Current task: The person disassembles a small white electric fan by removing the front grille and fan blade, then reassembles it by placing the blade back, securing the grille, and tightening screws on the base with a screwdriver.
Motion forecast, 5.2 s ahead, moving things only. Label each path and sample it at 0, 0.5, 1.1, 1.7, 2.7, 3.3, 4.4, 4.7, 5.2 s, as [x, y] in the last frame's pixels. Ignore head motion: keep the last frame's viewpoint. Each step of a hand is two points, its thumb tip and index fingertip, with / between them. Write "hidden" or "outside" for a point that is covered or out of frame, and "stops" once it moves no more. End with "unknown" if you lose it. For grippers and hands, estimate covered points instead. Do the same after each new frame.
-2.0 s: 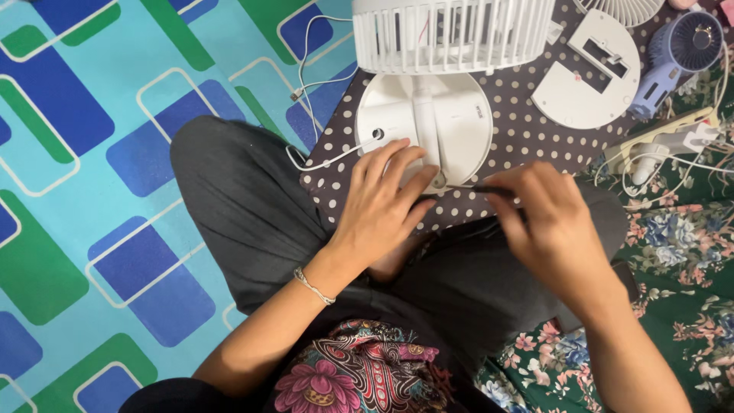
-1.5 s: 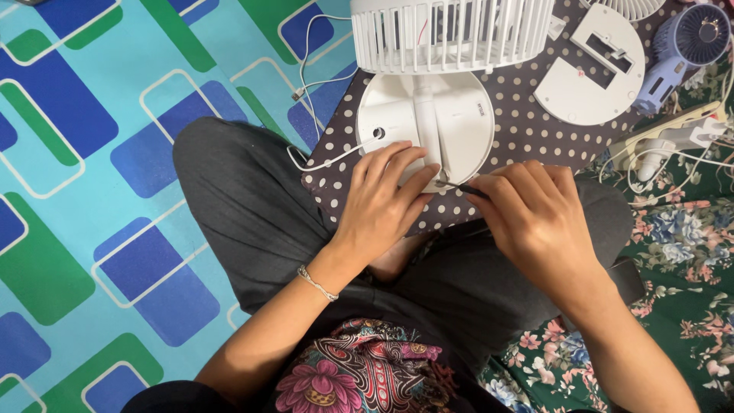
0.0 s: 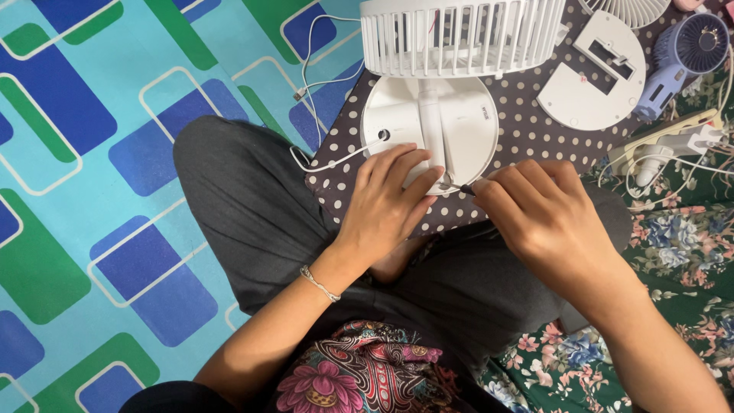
left hand: [433, 200]/[437, 170] [433, 199]/[438, 170] [434, 199]/[445, 177] [458, 200]/[464, 180] [447, 185]/[465, 163] [463, 197]/[471, 170] [462, 195]/[461, 173] [459, 193]/[459, 175] [436, 166]/[451, 133]
right hand: [487, 209]/[484, 193] [466, 204]/[479, 196] [456, 199]/[487, 205] [484, 211]/[480, 184] [468, 178]/[498, 176] [470, 195]/[485, 177] [472, 192]/[482, 180] [461, 189]/[481, 179] [489, 203]/[487, 195]

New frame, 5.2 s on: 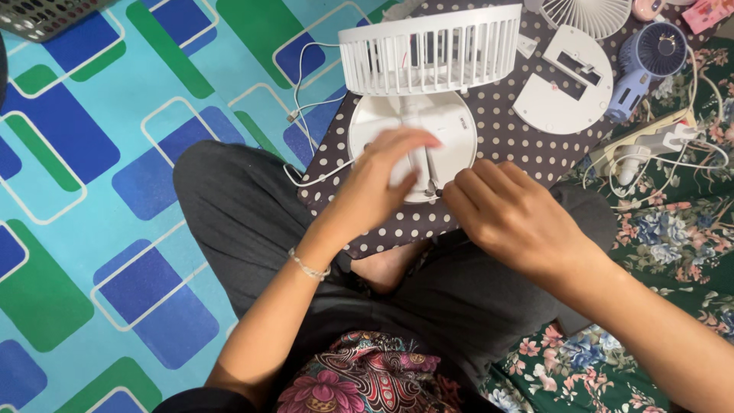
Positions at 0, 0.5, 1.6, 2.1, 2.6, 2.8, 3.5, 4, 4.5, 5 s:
black-handled screwdriver: [439, 193] [440, 191] [433, 193] [450, 190] [438, 190] [441, 188] [450, 183] [457, 179] hidden hidden
left hand: [421, 175]/[432, 143] [427, 160]/[420, 107] [429, 165]/[419, 107] [432, 167]/[420, 107] stops
right hand: [471, 206]/[468, 199] [446, 200]/[471, 205] [440, 195]/[456, 194] [476, 206]/[472, 192] [465, 205]/[457, 192] [464, 209]/[453, 190] [438, 193]/[458, 192] [472, 191]/[480, 181] [463, 208]/[460, 198] [455, 195]/[439, 176]

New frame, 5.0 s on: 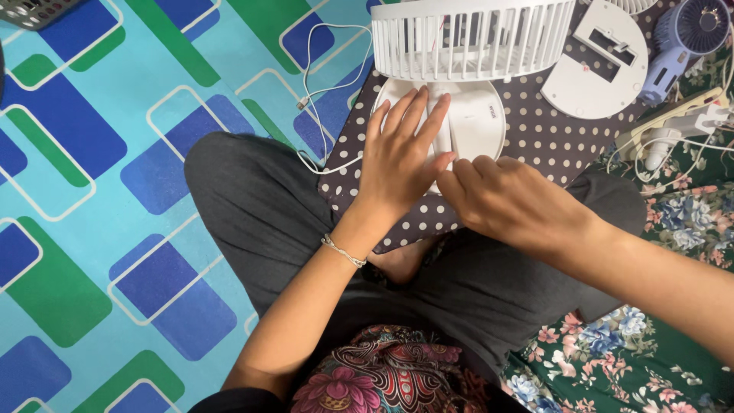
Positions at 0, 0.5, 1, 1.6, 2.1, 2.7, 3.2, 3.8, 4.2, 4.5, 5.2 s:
black-handled screwdriver: hidden hidden hidden [499, 181] hidden hidden hidden hidden hidden hidden [569, 145]
right hand: [478, 185]/[461, 165] [455, 189]/[483, 183] [456, 192]/[489, 190] [506, 185]/[510, 178] [495, 198]/[490, 185] [508, 203]/[476, 191] [486, 187]/[488, 187] [455, 187]/[481, 194] [491, 200]/[483, 189] [489, 194]/[477, 179] [542, 151]/[573, 146]

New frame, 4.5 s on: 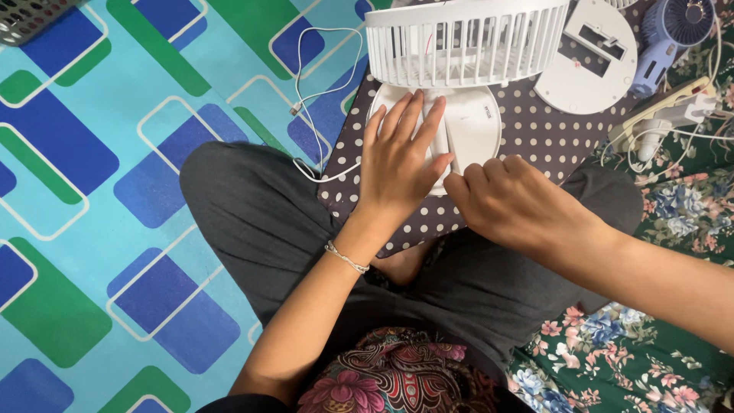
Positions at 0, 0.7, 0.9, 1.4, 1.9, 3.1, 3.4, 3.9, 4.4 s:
white electric desk fan: [450, 88] [447, 84] [452, 76] [447, 91] [431, 77] [450, 92] [466, 94] [478, 91] [472, 90]
black-handled screwdriver: hidden [567, 141] [599, 117] [561, 147] stops
left hand: [451, 157]/[439, 99] [446, 157]/[438, 99] [449, 144]/[436, 92] [446, 112]/[432, 100] [427, 105]/[425, 90] [432, 124]/[358, 76] [501, 163]/[471, 98] [485, 201]/[470, 181] [465, 175]/[454, 161]
right hand: [486, 194]/[473, 179] [536, 149]/[565, 143] [560, 118]/[577, 111] [488, 152]/[509, 129] [483, 148]/[493, 116] [498, 162]/[509, 134] [501, 161]/[506, 137] [514, 154]/[515, 135] [502, 158]/[504, 131]

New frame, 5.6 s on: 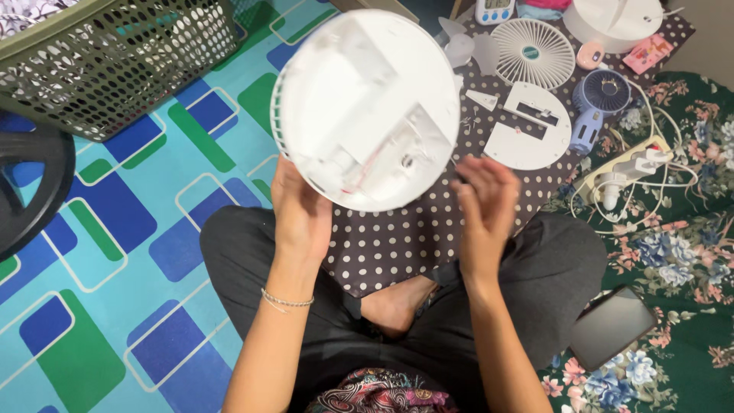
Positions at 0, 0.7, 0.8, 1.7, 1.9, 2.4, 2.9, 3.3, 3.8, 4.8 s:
white electric desk fan: [367, 111] [360, 134] [381, 153] [386, 191] [413, 184] [424, 208] [424, 190] stops
white slotted base cover plate: [529, 127] [529, 127] [529, 127] [529, 127] [529, 127] [519, 140] [534, 127] [510, 166] [437, 186] [419, 191]
left hand: [289, 165]/[305, 130] [285, 158]/[308, 139] [306, 162]/[334, 150] [327, 173]/[328, 146] [370, 203]/[350, 167] [404, 272]/[385, 205] [427, 255]/[392, 203] [450, 268]/[411, 209] [437, 259]/[396, 178] [407, 248]/[372, 154]
right hand: [456, 191]/[480, 160] [413, 242]/[390, 238] [446, 208]/[434, 190] [447, 180]/[442, 157] [480, 159]/[496, 127] [503, 192]/[509, 133] [502, 175]/[529, 124] [486, 215]/[529, 146] [417, 245]/[456, 172] [458, 197]/[482, 159]

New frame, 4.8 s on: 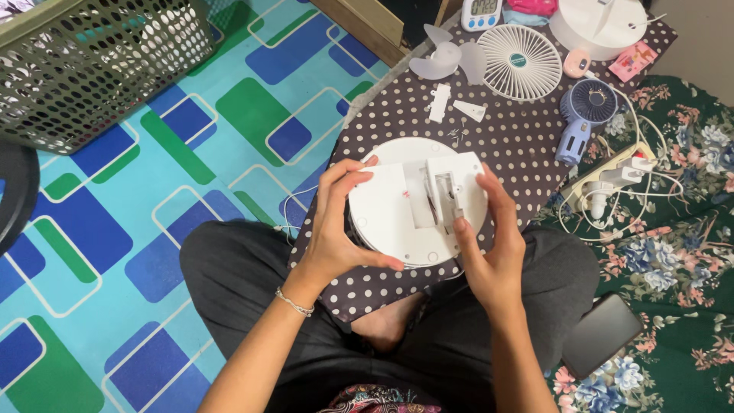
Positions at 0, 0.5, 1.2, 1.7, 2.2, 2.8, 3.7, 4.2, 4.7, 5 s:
white electric desk fan: [416, 197] [416, 197] [416, 197] [416, 197] [415, 208] [416, 206] [414, 214] stops
white slotted base cover plate: [417, 210] [416, 212] [414, 214] [412, 206] [413, 210] [416, 211] [417, 221] [425, 229] stops
left hand: [405, 271]/[367, 174] [404, 264]/[354, 174] [404, 266]/[356, 177] [404, 270]/[348, 173] [409, 280]/[357, 185] [410, 278]/[362, 189] [420, 269]/[385, 183] [439, 263]/[431, 189] [443, 260]/[439, 185] [440, 271]/[444, 199]
right hand: [459, 216]/[484, 177] [460, 213]/[480, 174] [459, 215]/[475, 178] [462, 212]/[477, 180] [459, 224]/[476, 193] [453, 230]/[473, 194] [453, 226]/[479, 186] [466, 219]/[479, 192] [462, 220]/[477, 194] [466, 226]/[473, 202]

